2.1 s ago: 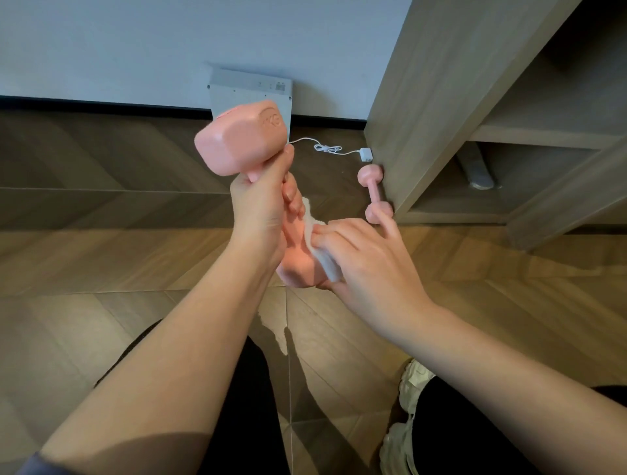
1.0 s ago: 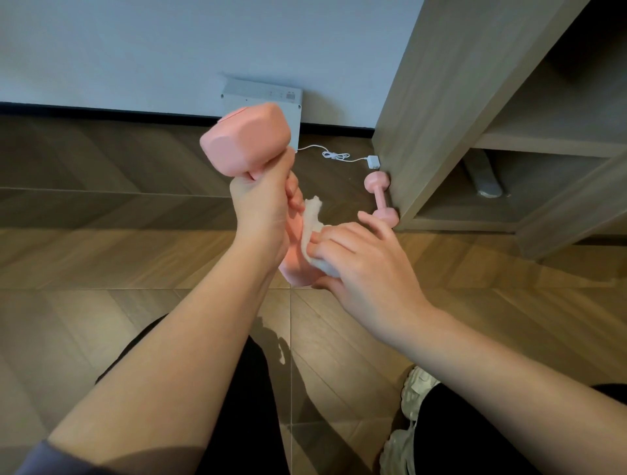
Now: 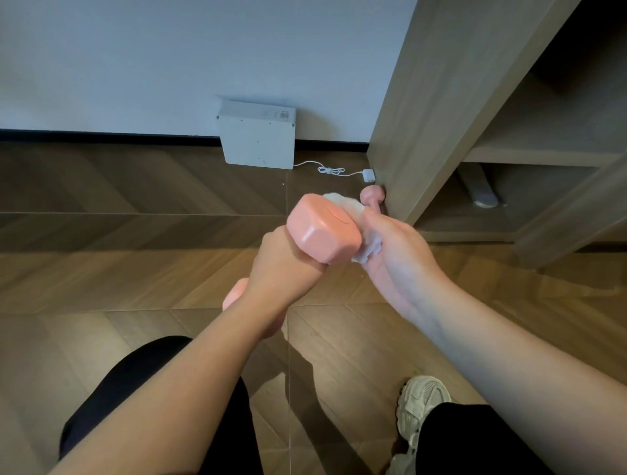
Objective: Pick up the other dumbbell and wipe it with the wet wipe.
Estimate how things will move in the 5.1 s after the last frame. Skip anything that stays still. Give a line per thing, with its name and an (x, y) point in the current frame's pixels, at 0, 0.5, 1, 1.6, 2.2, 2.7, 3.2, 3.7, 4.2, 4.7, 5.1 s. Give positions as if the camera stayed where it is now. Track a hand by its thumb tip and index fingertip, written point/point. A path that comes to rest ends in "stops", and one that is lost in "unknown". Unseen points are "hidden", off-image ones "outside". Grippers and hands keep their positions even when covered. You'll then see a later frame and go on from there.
pink dumbbell: (287, 268) (281, 275) (281, 282) (297, 288) (290, 287) (293, 293) (274, 278) (277, 272) (282, 277) (287, 268) (276, 256)
white wet wipe: (357, 223) (327, 200) (309, 203) (350, 226) (350, 239) (344, 235) (330, 240) (333, 236) (335, 240) (348, 234) (313, 296)
left hand: (320, 250)/(318, 251) (312, 253)/(312, 251) (317, 257)/(312, 262) (320, 264)/(321, 267) (315, 266)/(313, 261) (332, 284)/(328, 276) (312, 255)/(306, 261) (309, 253)/(306, 241) (317, 260)/(318, 259) (319, 244)/(312, 241) (301, 219)/(277, 222)
right hand: (355, 211)/(332, 216) (344, 224)/(317, 228) (338, 235)/(320, 210) (350, 222)/(342, 231) (345, 234)/(337, 223) (343, 236)/(325, 210) (316, 244)/(317, 201) (322, 227)/(315, 221) (334, 222)/(314, 226) (355, 216)/(340, 221) (293, 294)/(287, 282)

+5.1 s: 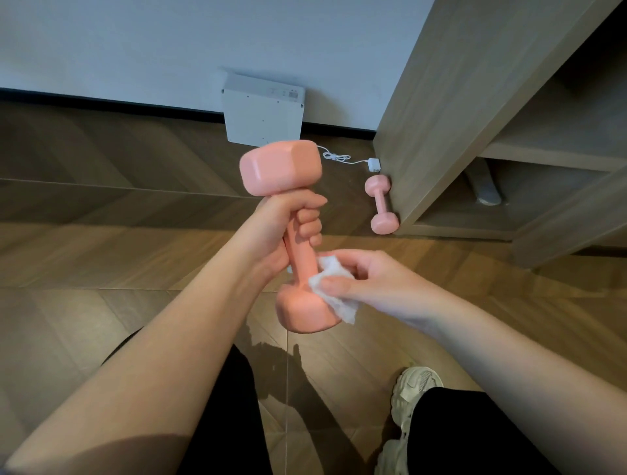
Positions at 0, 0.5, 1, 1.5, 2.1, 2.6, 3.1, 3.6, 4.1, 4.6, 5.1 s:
pink dumbbell: (297, 243) (324, 240) (386, 166) (394, 182) (399, 188) (395, 199) (406, 200) (404, 184) (416, 185) (421, 193) (418, 174)
white wet wipe: (334, 286) (331, 280) (369, 214) (395, 172) (383, 179) (413, 179) (420, 169) (422, 158) (436, 162) (402, 188) (390, 181)
left hand: (324, 205)/(302, 206) (348, 208)/(341, 215) (342, 202)/(366, 236) (363, 209)/(359, 215) (362, 210)/(375, 220) (375, 232)/(336, 192) (370, 211)/(370, 236) (357, 204)/(358, 211) (357, 198)/(363, 210) (387, 247)/(362, 168) (357, 186)/(366, 197)
right hand: (315, 283)/(307, 270) (308, 273)/(312, 262) (355, 205)/(355, 200) (405, 151)/(393, 156) (374, 178)/(356, 177) (416, 156)/(402, 160) (426, 144)/(409, 140) (426, 133)/(415, 131) (440, 136)/(423, 138) (374, 181)/(361, 185) (368, 182)/(351, 184)

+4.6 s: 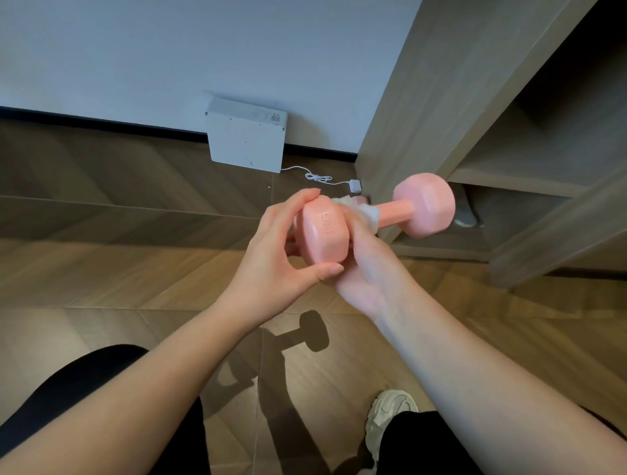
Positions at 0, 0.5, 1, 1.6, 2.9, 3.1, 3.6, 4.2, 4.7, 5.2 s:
pink dumbbell: (375, 216) (368, 199) (357, 175) (361, 204) (294, 247) (293, 252) (309, 272) (308, 270) (322, 259) (318, 264)
white wet wipe: (360, 212) (343, 205) (330, 197) (328, 212) (342, 222) (334, 206) (341, 217) (332, 217) (360, 225) (356, 193)
left hand: (341, 269)/(317, 192) (307, 210)/(325, 220) (281, 193)/(330, 217) (293, 218)/(302, 217) (311, 257)/(307, 270) (310, 266)/(307, 275) (321, 294)/(316, 296) (308, 287)/(297, 279) (332, 294)/(336, 283) (341, 293)/(342, 274)
right hand: (333, 204)/(321, 207) (319, 206)/(308, 207) (310, 210)/(312, 192) (318, 217)/(324, 225) (341, 218)/(342, 215) (325, 229)/(325, 198) (323, 221)/(344, 190) (311, 220)/(338, 187) (342, 212)/(340, 203) (346, 194)/(351, 161)

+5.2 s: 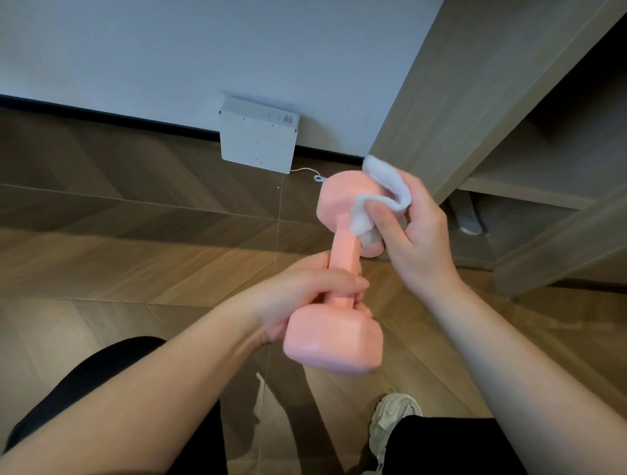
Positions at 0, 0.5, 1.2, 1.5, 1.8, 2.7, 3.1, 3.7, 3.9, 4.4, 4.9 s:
pink dumbbell: (343, 266) (332, 279) (333, 289) (315, 297) (320, 290) (309, 281) (288, 266) (299, 265) (302, 270) (384, 208) (381, 203)
white wet wipe: (381, 198) (367, 217) (368, 224) (353, 231) (359, 227) (361, 234) (358, 246) (306, 316) (297, 313) (351, 243) (352, 234)
left hand: (366, 295)/(365, 277) (369, 280)/(363, 259) (366, 293)/(362, 279) (359, 292)/(353, 281) (360, 289)/(355, 278) (351, 232)/(336, 257) (323, 213)/(311, 237) (333, 226)/(321, 241) (334, 240)/(330, 248) (323, 229)/(339, 269) (353, 247)/(353, 246)
right hand: (372, 199)/(376, 167) (352, 216)/(359, 190) (358, 225)/(362, 190) (345, 232)/(349, 201) (353, 224)/(352, 191) (350, 232)/(342, 216) (355, 241)/(350, 248) (286, 305)/(275, 310) (284, 299)/(278, 305) (342, 222)/(337, 224) (343, 211)/(339, 219)

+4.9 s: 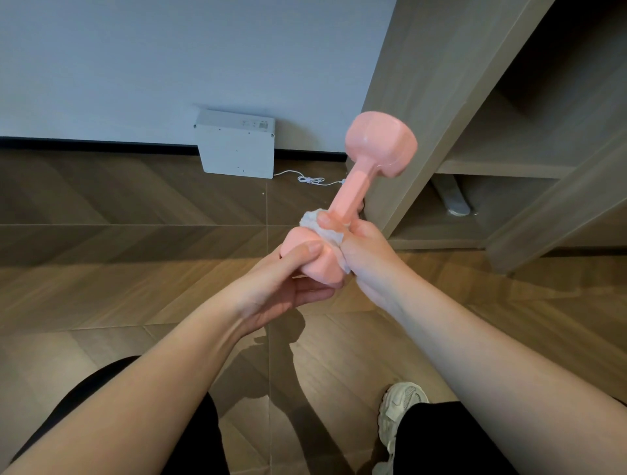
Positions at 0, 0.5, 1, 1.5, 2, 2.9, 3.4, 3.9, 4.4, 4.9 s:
pink dumbbell: (349, 199) (348, 202) (366, 216) (365, 229) (360, 223) (363, 220) (365, 223) (353, 220) (347, 256) (362, 250)
white wet wipe: (325, 232) (337, 216) (338, 233) (370, 201) (370, 195) (369, 188) (372, 200) (357, 200) (359, 239) (371, 223)
left hand: (323, 246)/(330, 243) (316, 246)/(337, 250) (337, 266)/(338, 254) (337, 271)/(339, 264) (333, 262)/(312, 229) (326, 255)/(332, 250) (324, 254)/(334, 254) (317, 252)/(322, 257) (329, 272)/(317, 271) (336, 270)/(336, 271)
right hand: (313, 211)/(310, 219) (329, 214)/(314, 209) (309, 233)/(326, 233) (356, 184)/(359, 185) (365, 165)/(361, 177) (357, 187)/(345, 177) (376, 181)/(345, 178) (353, 198)/(335, 190) (366, 219)/(346, 227) (356, 212)/(349, 212)

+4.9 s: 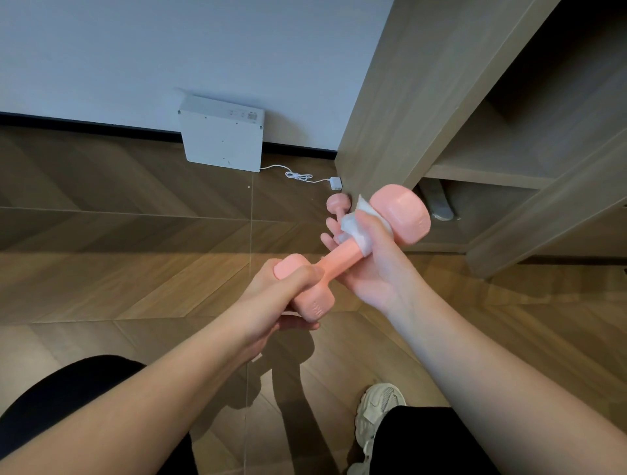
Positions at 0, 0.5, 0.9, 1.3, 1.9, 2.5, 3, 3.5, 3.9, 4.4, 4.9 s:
pink dumbbell: (350, 252) (359, 235) (363, 230) (370, 227) (377, 225) (381, 228) (384, 200) (368, 212) (375, 200) (370, 212) (358, 189)
white wet wipe: (361, 224) (370, 205) (379, 205) (388, 203) (394, 204) (393, 206) (356, 199) (346, 208) (357, 200) (386, 189) (340, 195)
left hand: (323, 273)/(323, 273) (322, 258)/(329, 269) (320, 249)/(303, 229) (333, 297)/(315, 225) (308, 224)/(325, 234) (341, 290)/(336, 219) (337, 273)/(317, 201) (331, 279)/(312, 215) (337, 268)/(317, 207) (316, 254)/(323, 232) (310, 248)/(313, 227)
right hand: (346, 213)/(338, 212) (348, 186)/(350, 184) (359, 186)/(358, 182) (372, 180)/(366, 175) (376, 184)/(372, 179) (378, 187)/(364, 182) (317, 206)/(324, 200) (324, 208)/(335, 199) (347, 185)/(345, 178) (384, 155)/(376, 164) (309, 195)/(315, 203)

